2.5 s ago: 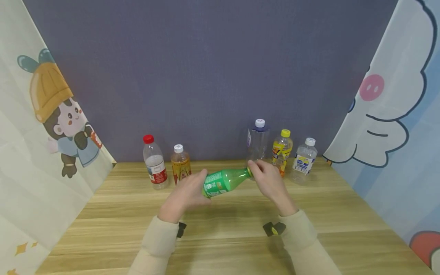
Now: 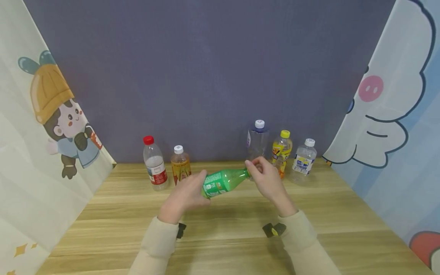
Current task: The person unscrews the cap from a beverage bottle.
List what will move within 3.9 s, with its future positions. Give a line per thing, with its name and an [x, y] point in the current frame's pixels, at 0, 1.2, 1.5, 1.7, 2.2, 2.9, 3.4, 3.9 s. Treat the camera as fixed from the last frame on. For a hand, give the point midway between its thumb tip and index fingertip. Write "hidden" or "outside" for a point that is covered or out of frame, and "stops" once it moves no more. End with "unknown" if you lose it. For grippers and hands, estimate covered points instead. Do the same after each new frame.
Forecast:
green soda bottle: [223, 182] [221, 181] [218, 177] [215, 171] [209, 163] [205, 162] [206, 160] [206, 156]
yellow bottle cap: [250, 172] hidden hidden hidden [250, 173] [248, 190] [245, 204] [238, 217]
left hand: [210, 190] [209, 190] [209, 190] [209, 186] [209, 178] [209, 172] [210, 168] [211, 163]
right hand: [249, 166] [254, 164] [256, 162] [255, 164] [249, 176] [247, 193] [245, 207] [237, 222]

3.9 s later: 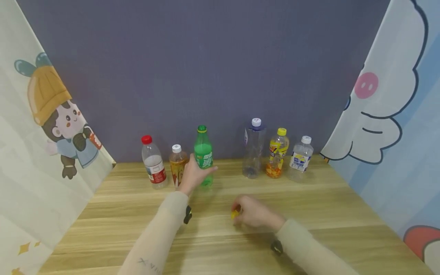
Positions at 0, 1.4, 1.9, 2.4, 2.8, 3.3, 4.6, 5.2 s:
yellow bottle cap: [235, 215] [237, 224] stops
left hand: [209, 161] [212, 160] [211, 160] [209, 166] [207, 172] [183, 153] [183, 168] [182, 165]
right hand: [235, 219] [242, 233] [242, 232] [241, 233] [241, 233] [241, 232] [241, 232] [239, 229]

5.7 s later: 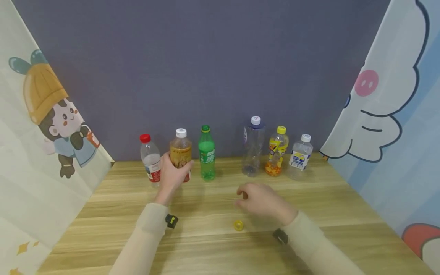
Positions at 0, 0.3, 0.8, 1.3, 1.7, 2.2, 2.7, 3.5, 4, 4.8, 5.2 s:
orange-labeled bottle with white cap: [181, 155] [188, 156] [199, 158] [206, 162] [212, 165] [218, 168] [223, 173] [224, 177] stops
left hand: [184, 158] [192, 157] [202, 161] [208, 166] [211, 168] [215, 171] [222, 175] [222, 178] stops
right hand: [239, 201] [237, 193] [235, 183] [238, 173] [252, 164] [256, 164] [256, 166] [258, 170] stops

